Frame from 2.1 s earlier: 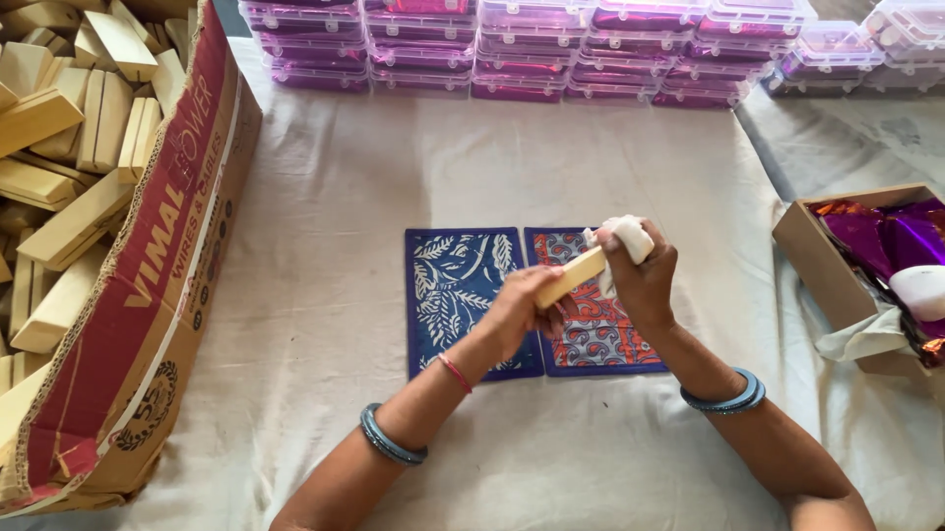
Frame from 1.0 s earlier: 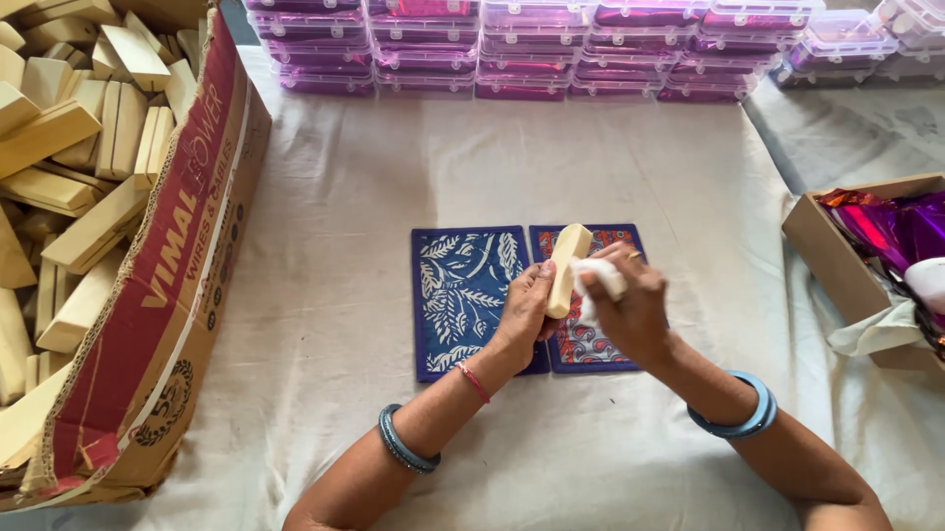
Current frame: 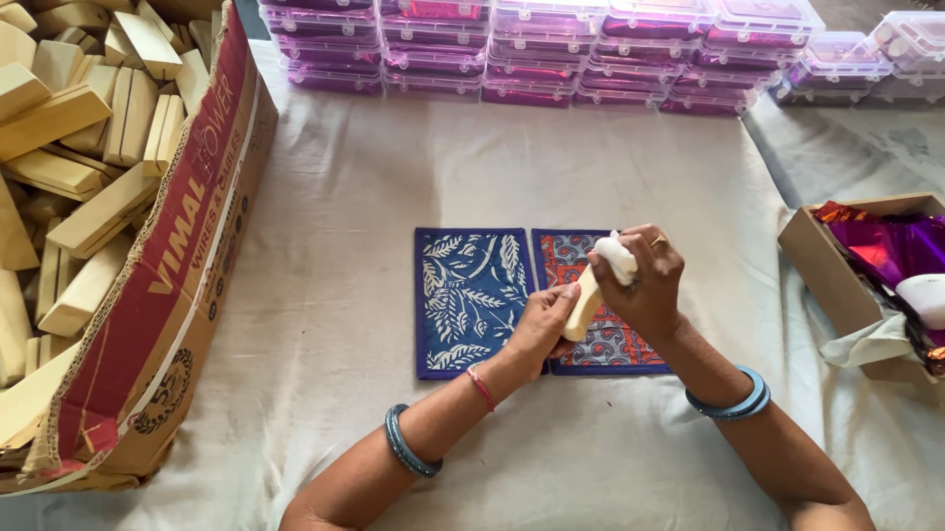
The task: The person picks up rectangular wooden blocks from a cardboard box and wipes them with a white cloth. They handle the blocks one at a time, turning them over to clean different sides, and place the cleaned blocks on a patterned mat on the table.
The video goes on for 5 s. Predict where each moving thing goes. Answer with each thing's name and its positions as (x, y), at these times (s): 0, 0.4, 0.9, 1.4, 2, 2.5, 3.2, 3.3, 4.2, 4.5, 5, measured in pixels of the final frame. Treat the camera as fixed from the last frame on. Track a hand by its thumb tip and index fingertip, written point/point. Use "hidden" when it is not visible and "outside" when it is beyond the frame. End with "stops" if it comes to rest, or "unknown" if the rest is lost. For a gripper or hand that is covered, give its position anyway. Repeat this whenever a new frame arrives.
rectangular wooden block: (588, 298) (585, 278) (555, 281) (542, 281) (558, 279) (560, 277) (564, 274) (563, 274) (555, 268) (566, 269) (561, 276)
white cloth: (616, 257) (620, 243) (584, 259) (548, 278) (582, 256) (585, 250) (594, 242) (602, 243) (601, 248) (527, 282) (601, 241)
left hand: (578, 284)/(592, 307) (572, 274)/(572, 262) (541, 314)/(523, 277) (535, 304)/(518, 279) (536, 309)/(523, 283) (535, 307)/(526, 279) (535, 301)/(527, 276) (536, 303)/(526, 278) (527, 286)/(524, 264) (521, 284)/(520, 268) (517, 295)/(532, 269)
right hand: (591, 252)/(611, 246) (608, 232)/(618, 225) (590, 294)/(575, 241) (553, 303)/(544, 265) (572, 271)/(588, 241) (575, 260)/(600, 238) (582, 261)/(599, 236) (591, 251)/(616, 228) (589, 260)/(611, 234) (538, 301)/(527, 264) (589, 248)/(613, 237)

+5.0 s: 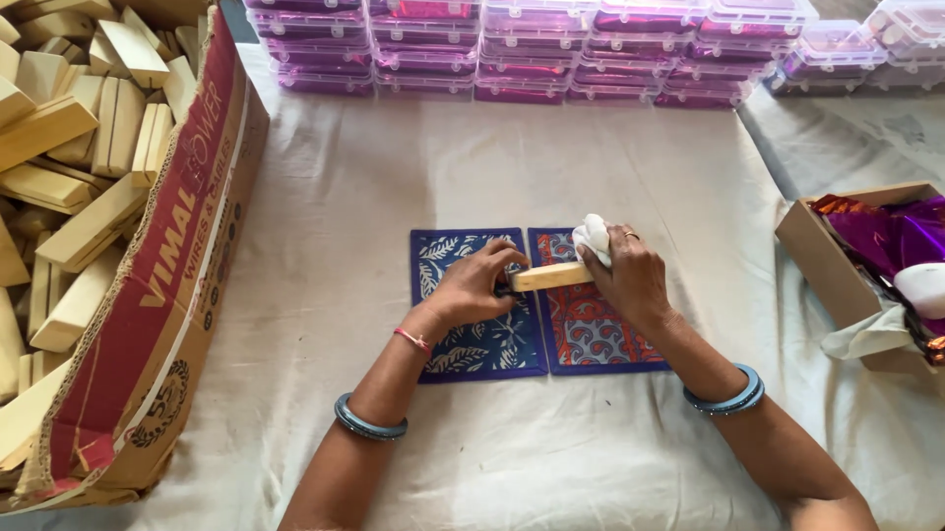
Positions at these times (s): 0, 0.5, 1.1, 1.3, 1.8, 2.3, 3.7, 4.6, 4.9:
rectangular wooden block: (552, 276) (547, 291) (550, 291) (559, 285) (526, 274) (522, 290) (516, 274) (502, 275) (509, 264)
white cloth: (592, 239) (565, 264) (572, 268) (527, 285) (561, 274) (526, 269) (569, 267) (521, 251) (501, 276)
left hand: (509, 296)/(523, 269) (530, 310)/(520, 279) (532, 311)/(523, 279) (523, 302)/(516, 274) (502, 254)/(499, 216) (503, 258)/(512, 243) (521, 277)/(511, 268) (502, 300)/(491, 268) (491, 303)/(487, 281)
right hand: (580, 246)/(605, 235) (557, 280)/(572, 250) (578, 288)/(588, 257) (538, 308)/(521, 274) (549, 292)/(562, 263) (530, 296)/(518, 257) (557, 278)/(567, 248) (519, 270)/(527, 235) (506, 301)/(498, 264)

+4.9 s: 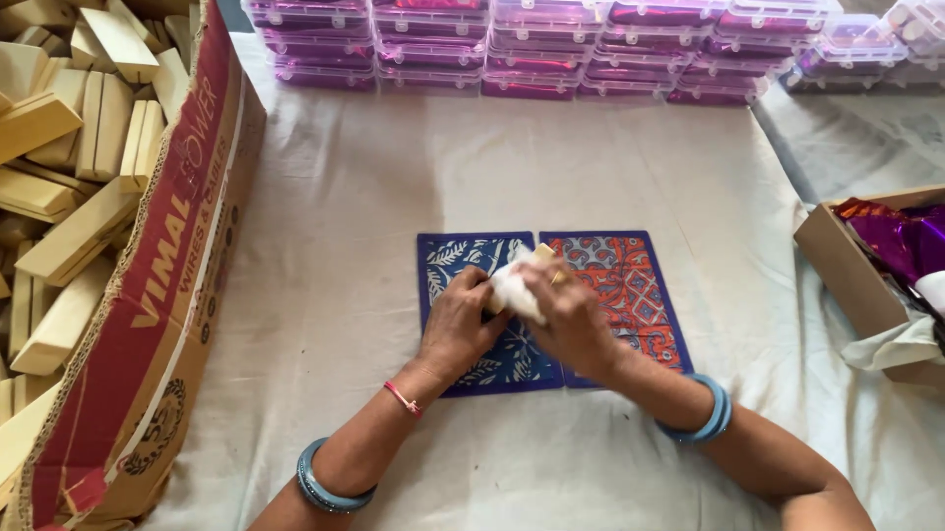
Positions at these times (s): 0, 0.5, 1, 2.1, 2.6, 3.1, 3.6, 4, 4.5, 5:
rectangular wooden block: (523, 274) (523, 275) (523, 272) (503, 298) (498, 275) (511, 286) (511, 282) (505, 289) (505, 283) (514, 281)
white cloth: (515, 289) (515, 298) (516, 299) (511, 307) (549, 256) (552, 255) (500, 295) (546, 258) (492, 291) (481, 305)
left hand: (504, 315)/(499, 292) (506, 317)/(508, 287) (505, 317)/(500, 287) (514, 319)/(513, 286) (485, 268)/(458, 222) (502, 309)/(483, 278) (482, 327)/(468, 300) (484, 330)/(468, 299) (477, 324)/(466, 295) (466, 311)/(465, 292)
right hand: (521, 315)/(513, 277) (520, 326)/(507, 290) (524, 317)/(517, 279) (512, 338)/(498, 302) (535, 268)/(543, 242) (545, 262)/(555, 235) (515, 319)/(501, 286) (548, 273)/(546, 240) (507, 322)/(483, 298) (495, 333)/(462, 307)

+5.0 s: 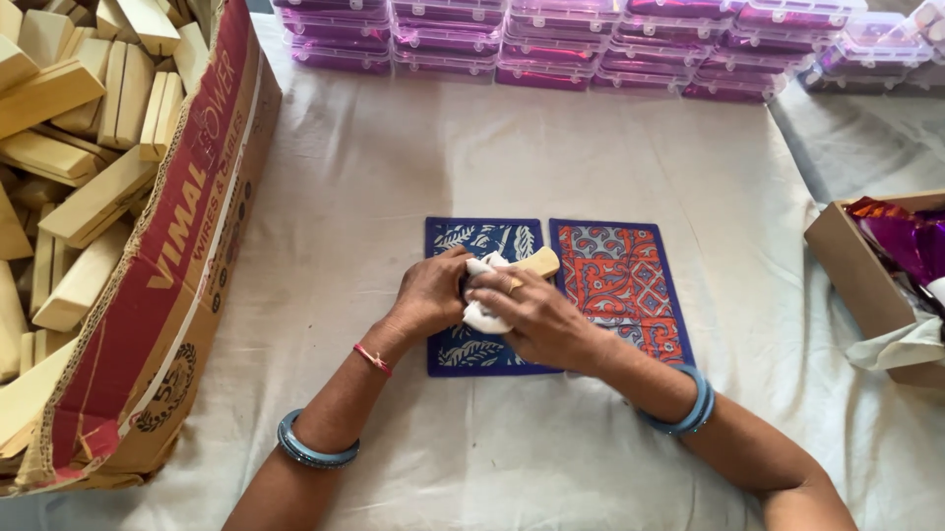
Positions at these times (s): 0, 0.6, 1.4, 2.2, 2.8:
white cloth: (489, 294) (545, 248) (552, 246) (543, 249) (543, 243)
left hand: (473, 300)/(473, 281) (501, 271)/(496, 259) (499, 300)/(497, 264) (510, 304)/(495, 258) (510, 310)/(494, 274)
right hand: (501, 322)/(470, 294) (539, 270)/(536, 236) (555, 266)/(549, 233) (541, 269)/(536, 238) (550, 258)/(538, 228)

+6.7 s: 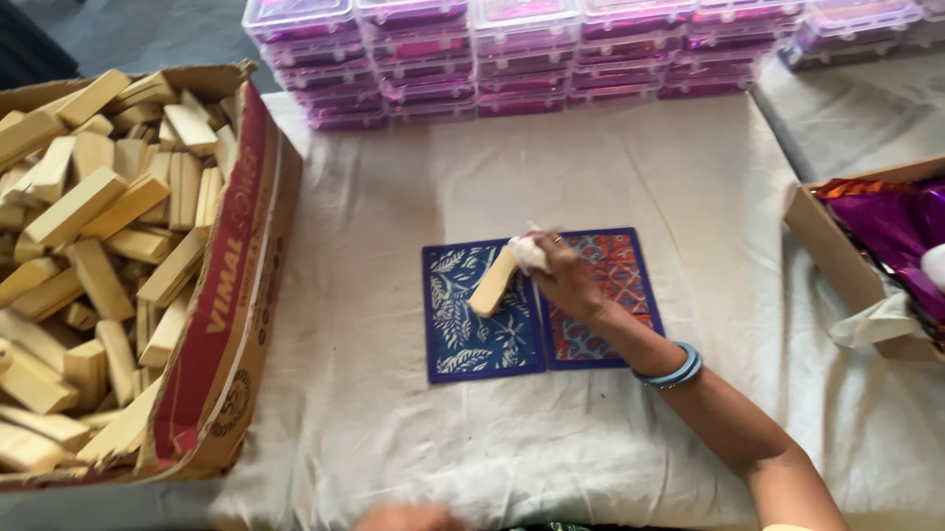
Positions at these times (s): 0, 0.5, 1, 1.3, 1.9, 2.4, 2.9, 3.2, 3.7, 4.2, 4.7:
rectangular wooden block: (495, 280) (500, 269) (501, 270) (497, 278) (493, 268) (490, 272) (500, 258) (493, 264) (491, 260) (488, 262) (485, 279)
white cloth: (529, 252) (541, 228) (498, 274) (502, 263) (512, 246) (504, 261) (485, 287) (522, 242) (522, 245) (506, 258) (489, 287)
left hand: (453, 513)/(457, 490) (503, 306)/(477, 270) (506, 305)/(482, 285) (507, 311)/(482, 285) (500, 292)/(486, 268) (491, 294)/(487, 268) (490, 292)/(486, 276) (493, 287)/(486, 265) (499, 285)/(479, 251) (497, 288)/(482, 251) (499, 296)/(491, 267)
right hand: (529, 269)/(520, 242) (535, 239)/(538, 215) (514, 291)/(490, 272) (516, 276)/(496, 253) (513, 259)/(505, 235) (515, 285)/(494, 262) (500, 308)/(476, 286) (527, 258)/(514, 234) (522, 264)/(511, 240) (517, 283)/(497, 261) (494, 312)/(479, 285)

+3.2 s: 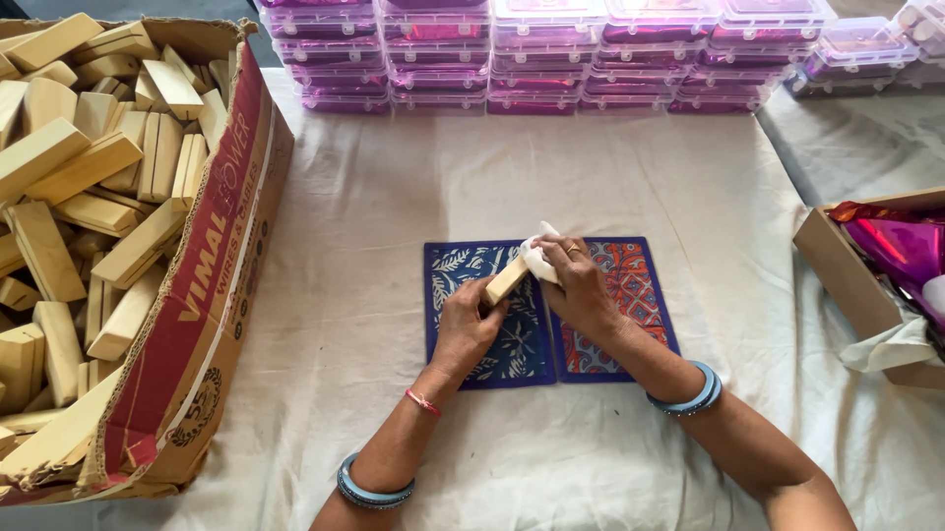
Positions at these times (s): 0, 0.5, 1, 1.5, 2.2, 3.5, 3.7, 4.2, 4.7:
rectangular wooden block: (508, 277) (506, 273) (504, 275) (503, 293) (512, 271) (511, 290) (511, 289) (511, 276) (437, 244)
white cloth: (542, 257) (540, 260) (525, 272) (514, 303) (525, 290) (536, 278) (542, 277) (543, 280) (586, 238)
left hand: (507, 302)/(500, 278) (513, 301)/(493, 263) (512, 304)/(498, 263) (518, 313)/(512, 281) (524, 318)/(506, 269) (517, 304)/(505, 276) (518, 304)/(505, 277) (512, 296)/(497, 272) (438, 262)/(421, 237)
right hand: (544, 274)/(535, 247) (538, 280)/(531, 254) (533, 300)/(516, 275) (515, 331)/(505, 301) (515, 297)/(517, 278) (529, 293)/(538, 264) (522, 291)/(526, 267) (536, 276)/(523, 267) (569, 232)/(577, 223)

